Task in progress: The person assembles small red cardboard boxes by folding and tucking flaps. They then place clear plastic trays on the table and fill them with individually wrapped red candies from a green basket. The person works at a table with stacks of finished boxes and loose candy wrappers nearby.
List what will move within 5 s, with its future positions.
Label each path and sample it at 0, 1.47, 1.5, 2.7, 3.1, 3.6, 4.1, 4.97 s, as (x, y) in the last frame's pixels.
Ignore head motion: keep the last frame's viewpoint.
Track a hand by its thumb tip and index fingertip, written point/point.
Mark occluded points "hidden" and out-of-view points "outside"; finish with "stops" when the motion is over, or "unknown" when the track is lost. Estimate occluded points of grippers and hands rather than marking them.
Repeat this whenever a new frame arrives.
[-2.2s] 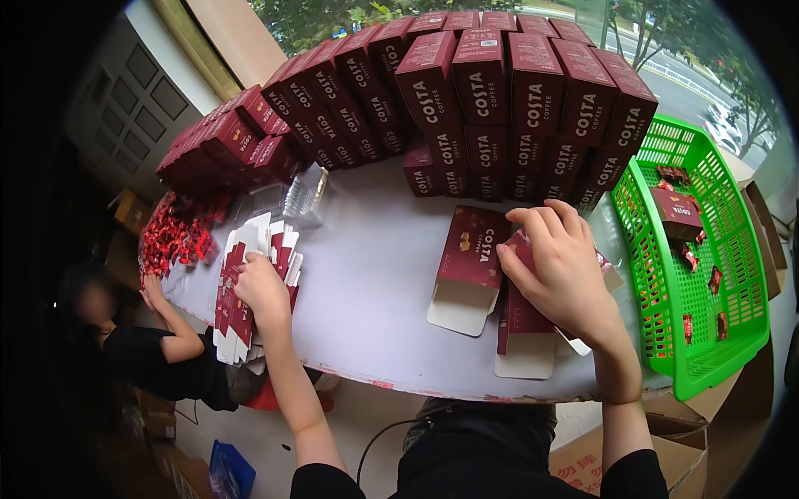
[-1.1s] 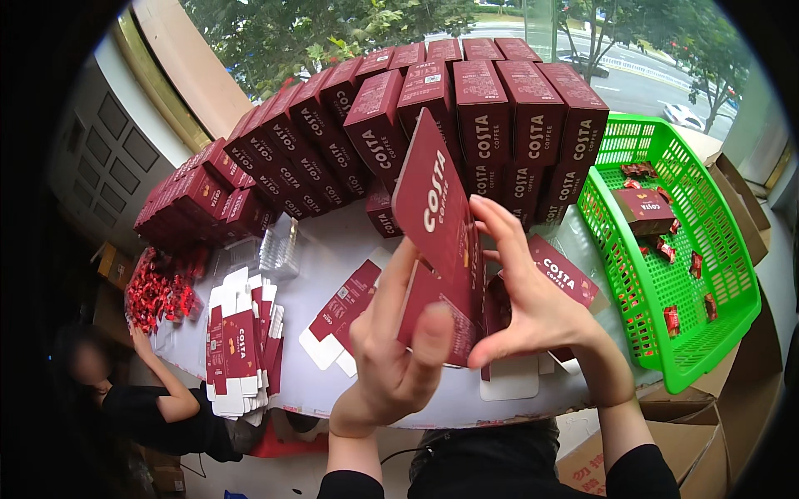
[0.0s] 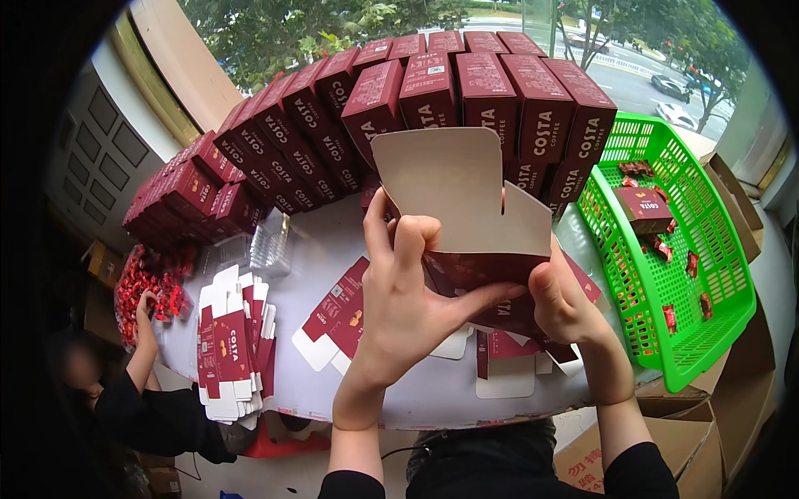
red Costa cardboard box: (481, 256) (506, 297) (508, 296) (502, 295) (494, 286) (477, 274) (468, 298) (468, 298)
red Costa cardboard box: (340, 312) (340, 312) (340, 312) (340, 312) (340, 312) (359, 326) (329, 241) (459, 281)
left hand: (498, 287)/(436, 218) (457, 315)/(448, 236) (454, 327)/(455, 255) (448, 336)/(457, 296) (410, 214)/(422, 211) (375, 297)/(346, 277) (301, 209)/(287, 209) (486, 304)/(433, 221)
right hand: (538, 273)/(498, 189) (574, 284)/(577, 229) (573, 297)/(565, 237) (537, 318)/(547, 285) (520, 240)/(522, 212) (502, 218)/(514, 208) (492, 232)/(507, 199) (523, 302)/(474, 261)

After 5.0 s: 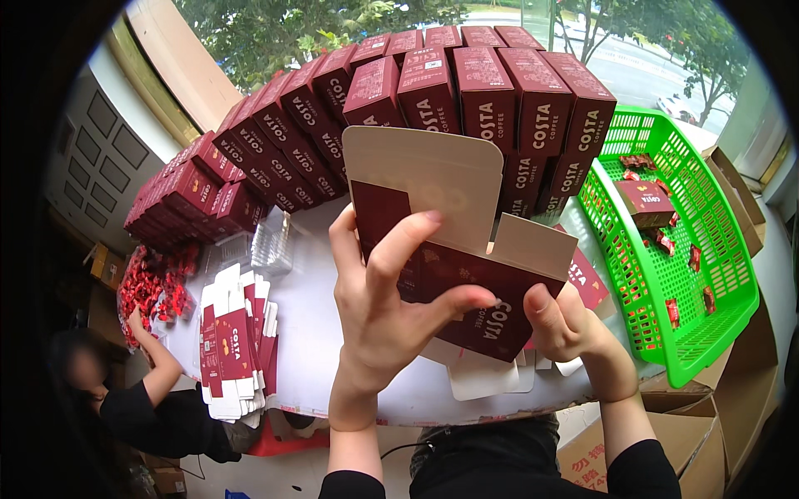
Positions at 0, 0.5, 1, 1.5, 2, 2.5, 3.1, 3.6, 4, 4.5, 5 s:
red Costa cardboard box: (456, 274) (478, 297) (487, 291) (490, 301) (507, 301) (499, 304) (494, 304) (495, 299) (495, 299) (357, 281) (351, 287)
left hand: (486, 298)/(429, 214) (501, 324)/(421, 266) (490, 326)/(427, 197) (458, 278)/(455, 249) (469, 332)/(469, 261) (455, 304)/(447, 262) (463, 313)/(443, 283) (459, 312)/(432, 275) (451, 354)/(463, 287) (340, 211)/(342, 216) (321, 231)/(307, 230)
right hand: (522, 296)/(472, 255) (545, 326)/(497, 213) (543, 240)/(558, 173) (586, 249)/(535, 243) (569, 306)/(542, 247) (532, 301)/(586, 211) (556, 299)/(551, 267) (568, 291)/(567, 259) (580, 305)/(547, 266) (526, 255)/(516, 209) (528, 253)/(520, 211)

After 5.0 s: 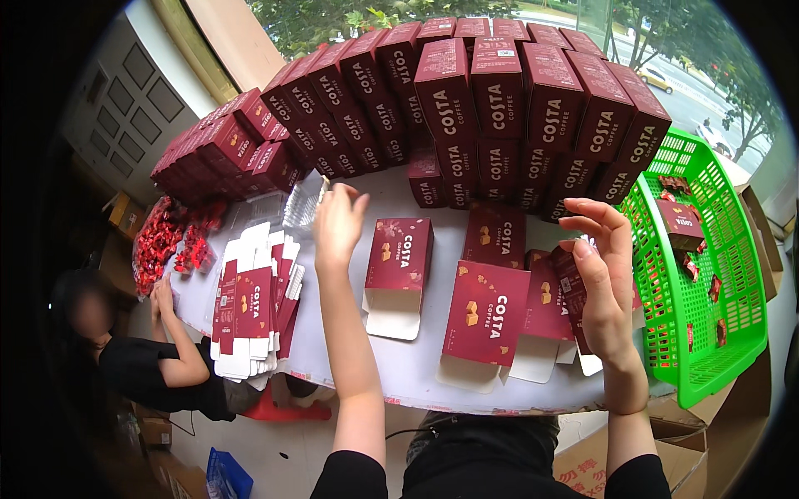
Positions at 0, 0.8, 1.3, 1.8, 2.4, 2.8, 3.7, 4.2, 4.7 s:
red Costa cardboard box: (245, 306) (243, 299) (302, 214) (459, 248) (530, 280) (539, 265) (555, 215) (581, 228) (545, 276)
left hand: (361, 200)/(346, 197) (276, 244)/(267, 234) (232, 249)/(199, 227) (366, 282)/(359, 197) (531, 367)/(507, 230) (530, 250)/(433, 154) (504, 252)/(490, 212) (526, 276)/(449, 166) (518, 285)/(493, 245)
right hand: (580, 248)/(575, 207) (563, 249)/(569, 204) (522, 280)/(554, 204) (534, 274)/(523, 236) (544, 308)/(524, 201) (513, 331)/(533, 210) (555, 248)/(592, 180) (556, 268)/(613, 175) (581, 259)/(574, 216)

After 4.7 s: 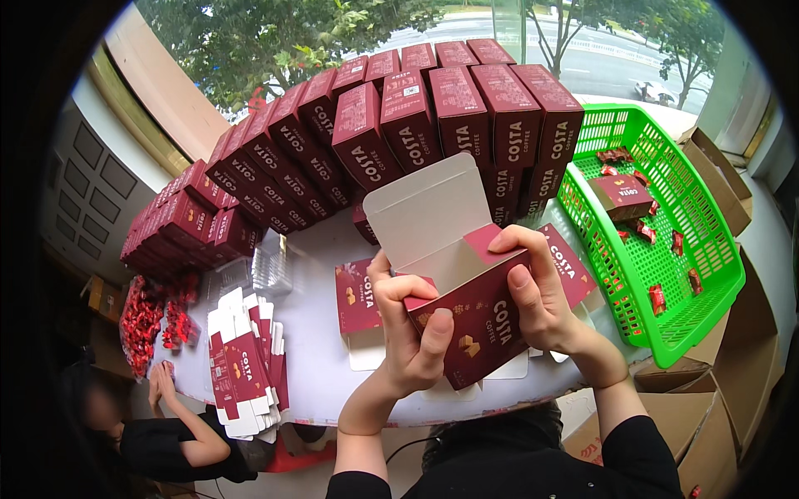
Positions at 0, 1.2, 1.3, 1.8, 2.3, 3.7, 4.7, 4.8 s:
red Costa cardboard box: (464, 306) (485, 312) (486, 312) (486, 310) (481, 307) (470, 300) (298, 276) (298, 276)
red Costa cardboard box: (564, 267) (564, 267) (564, 267) (564, 267) (564, 267) (564, 267) (542, 284) (541, 282)
left hand: (457, 309)/(428, 280) (464, 323)/(440, 295) (464, 325)/(442, 305) (466, 323)/(445, 309) (460, 314)/(441, 302) (446, 279)/(416, 241) (398, 307)/(388, 297) (405, 312)/(399, 303)
right hand: (508, 274)/(496, 236) (515, 309)/(540, 271) (514, 312)/(535, 282) (519, 310)/(532, 282) (514, 296)/(528, 278) (517, 260)/(508, 240) (577, 261)/(579, 240) (576, 266)/(578, 239)

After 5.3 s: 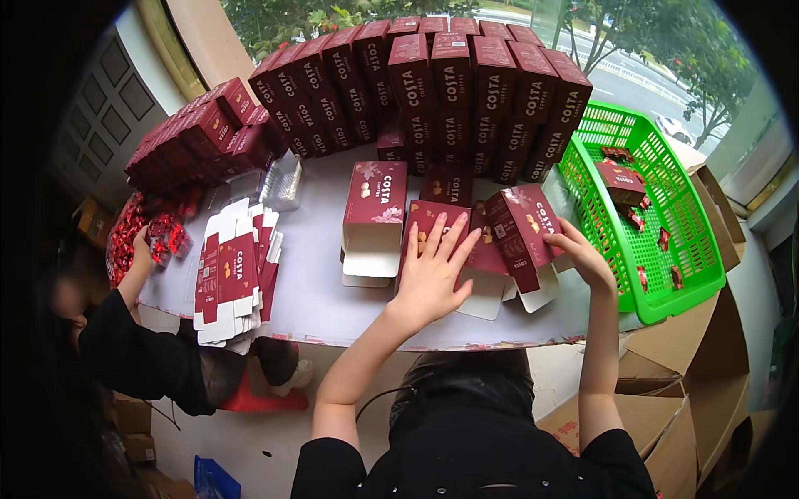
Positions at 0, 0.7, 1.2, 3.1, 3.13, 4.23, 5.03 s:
red Costa cardboard box: (437, 237) (330, 240) stops
red Costa cardboard box: (523, 232) (449, 252) stops
stack of clear plastic trays: (237, 190) (237, 190) (231, 194) (474, 165) (476, 167) (479, 175) (453, 161)
left hand: (467, 283)/(475, 231) (354, 269)/(357, 223) (249, 170)/(236, 163) (502, 160)/(447, 110) (502, 161)/(450, 110) (499, 164)/(458, 121) (471, 145)/(434, 117)
right hand: (545, 234)/(540, 220) (473, 221)/(479, 227) (524, 223)/(521, 222) (497, 169)/(489, 153) (495, 171)/(486, 156) (498, 171)/(498, 175) (491, 168)/(480, 171)

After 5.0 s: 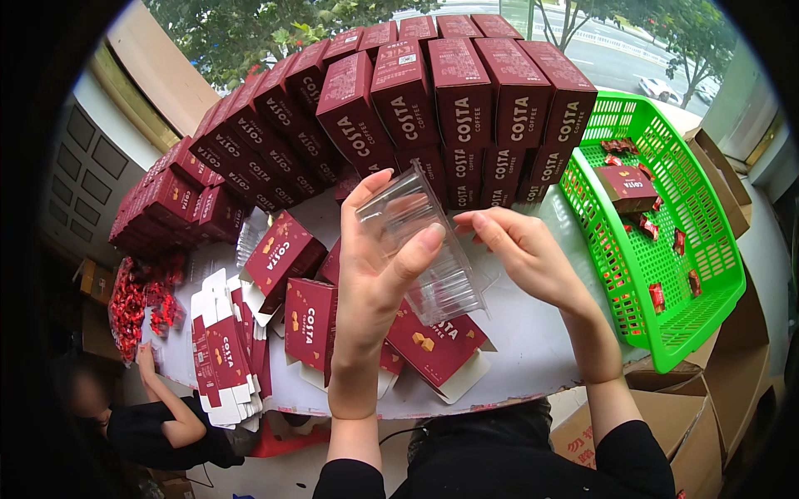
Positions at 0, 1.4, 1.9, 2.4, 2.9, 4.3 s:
stack of clear plastic trays: (421, 243) (418, 251) (406, 248) (446, 257) (459, 259) (427, 260)
clear plastic tray: hidden (491, 203) (528, 313) (529, 325) stops
left hand: (438, 230)/(390, 176) (434, 231)/(389, 177) (417, 226)/(377, 170) (471, 248)/(419, 183) (491, 255)/(436, 188) (447, 253)/(397, 176)
right hand: (476, 224)/(463, 223) (519, 209)/(530, 213) (545, 298)/(540, 273) (473, 254)/(464, 229) (481, 256)/(470, 230) (619, 279)/(614, 242)

